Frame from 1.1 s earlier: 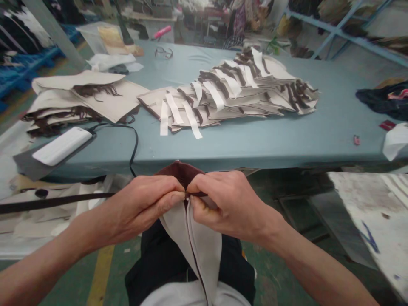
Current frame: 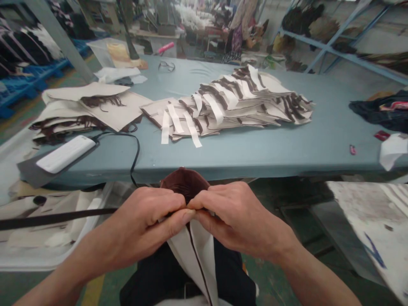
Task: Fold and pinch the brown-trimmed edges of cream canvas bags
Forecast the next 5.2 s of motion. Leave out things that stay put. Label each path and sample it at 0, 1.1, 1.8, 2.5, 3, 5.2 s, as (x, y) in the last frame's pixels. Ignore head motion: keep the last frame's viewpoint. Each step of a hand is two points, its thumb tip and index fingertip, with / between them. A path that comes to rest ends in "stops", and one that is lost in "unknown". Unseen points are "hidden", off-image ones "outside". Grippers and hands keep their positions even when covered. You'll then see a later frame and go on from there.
cream canvas bag with brown trim and lining: (191, 234) (198, 229) (216, 208) (216, 205) (215, 196) hidden
left hand: (191, 211)/(167, 231) (183, 240)/(176, 261) unknown
right hand: (194, 211)/(193, 218) (213, 201)/(221, 205) (244, 179)/(258, 190) (245, 171)/(252, 181) (236, 178)/(240, 185) unknown

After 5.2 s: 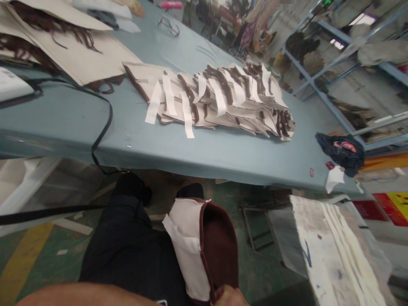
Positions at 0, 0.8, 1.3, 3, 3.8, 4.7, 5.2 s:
cream canvas bag with brown trim and lining: hidden hidden (200, 210) (229, 167) (208, 164) (183, 231) (168, 233)
white paper strip: hidden hidden (183, 197) (208, 197) (160, 268) (208, 235) (180, 224)

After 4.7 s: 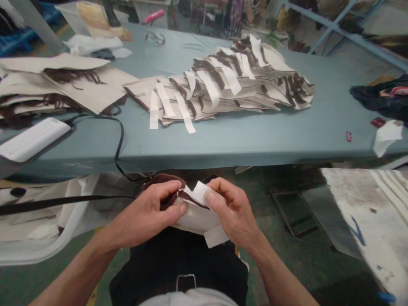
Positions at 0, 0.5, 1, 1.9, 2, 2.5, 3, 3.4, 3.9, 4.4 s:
cream canvas bag with brown trim and lining: (186, 208) (178, 213) (180, 216) (185, 215) (185, 215) (183, 213) (180, 213) (177, 211) (176, 207) (182, 213)
white paper strip: (207, 208) (188, 205) (193, 204) (190, 206) (190, 205) (189, 204) (187, 202) (185, 201) (186, 205) (197, 202)
left hand: (186, 204)/(183, 209) (181, 205)/(174, 218) (178, 199)/(175, 217) (184, 191)/(174, 219) (184, 191)/(174, 219) (184, 191)/(174, 218) (183, 191)/(173, 216) (180, 192)/(171, 217) (179, 196)/(174, 219) (181, 191)/(174, 213)
right hand: (205, 191)/(206, 204) (195, 203)/(190, 210) (196, 201)/(196, 214) (192, 201)/(201, 213) (192, 200)/(201, 212) (194, 195)/(202, 212) (191, 193)/(198, 211) (190, 195)/(199, 209) (188, 197)/(198, 210) (187, 195)/(196, 205)

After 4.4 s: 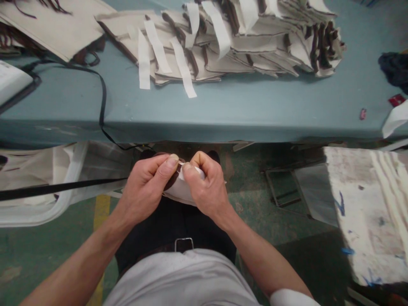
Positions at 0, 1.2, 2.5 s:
left hand: (179, 160)/(170, 184) (181, 177)/(183, 181) (177, 175)/(182, 180)
right hand: (186, 165)/(196, 177) (185, 165)/(189, 176) (182, 165)/(187, 174)

